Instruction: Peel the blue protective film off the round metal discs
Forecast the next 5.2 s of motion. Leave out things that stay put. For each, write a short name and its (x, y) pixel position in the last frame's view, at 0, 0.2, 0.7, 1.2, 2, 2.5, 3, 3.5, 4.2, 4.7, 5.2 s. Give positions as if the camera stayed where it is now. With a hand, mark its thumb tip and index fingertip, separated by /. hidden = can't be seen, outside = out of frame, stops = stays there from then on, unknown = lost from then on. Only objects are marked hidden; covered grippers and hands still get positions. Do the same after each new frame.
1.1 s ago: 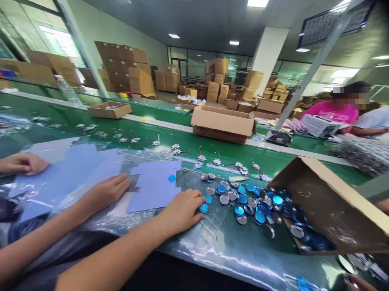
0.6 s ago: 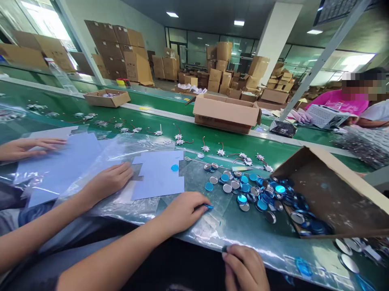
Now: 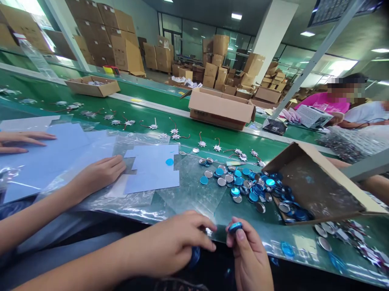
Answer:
round metal disc: (235, 227) (235, 234) (223, 245) (219, 271) (222, 273) (223, 269) (224, 265) (212, 228) (304, 252) (321, 252) (314, 250)
round metal disc: (204, 180) (204, 180) (204, 180) (204, 180) (204, 180) (204, 180) (204, 180) (204, 180) (204, 180) (204, 181) (211, 204)
blue protective film: hidden hidden hidden hidden hidden hidden (224, 270) (214, 278) hidden hidden hidden
left hand: (189, 243)/(220, 247) (205, 253)/(223, 240) (218, 245)/(220, 244) (211, 267)/(220, 274) (213, 272)/(223, 276) (213, 268)/(223, 273) (218, 266)/(224, 267) (217, 221)/(211, 229) (220, 239)/(223, 229) (205, 188)/(208, 182) (209, 205)/(212, 204)
right hand: (239, 232)/(233, 222) (238, 238)/(237, 223) (230, 255)/(233, 244) (230, 275)/(228, 276) (232, 279)/(231, 289) (232, 274)/(230, 281) (229, 279)/outside outside (292, 255)/(303, 246) (304, 251)/(316, 240) (225, 240)/(217, 238)

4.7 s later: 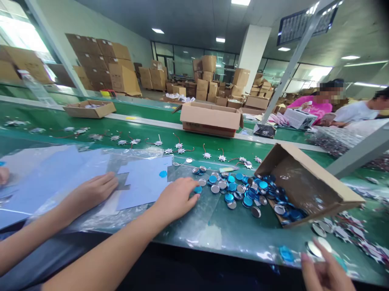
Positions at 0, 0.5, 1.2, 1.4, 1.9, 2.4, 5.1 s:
round metal disc: (198, 189) (203, 212) (205, 236) (202, 239) (202, 253) (202, 241) (268, 222)
round metal disc: (202, 183) (202, 183) (202, 183) (202, 183) (202, 183) (202, 183) (217, 218)
left hand: (197, 196)/(200, 190) (201, 213)/(204, 211) (206, 243)/(209, 240) (205, 249)/(206, 245) (202, 263)/(203, 256) (198, 251)/(205, 245) (213, 224)/(216, 226)
right hand: (301, 252)/(312, 239) (216, 247)/(208, 246) (219, 237)/(215, 240) (215, 241)/(213, 244) (213, 256)/(213, 264) (212, 247)/(211, 251) (224, 234)/(223, 229)

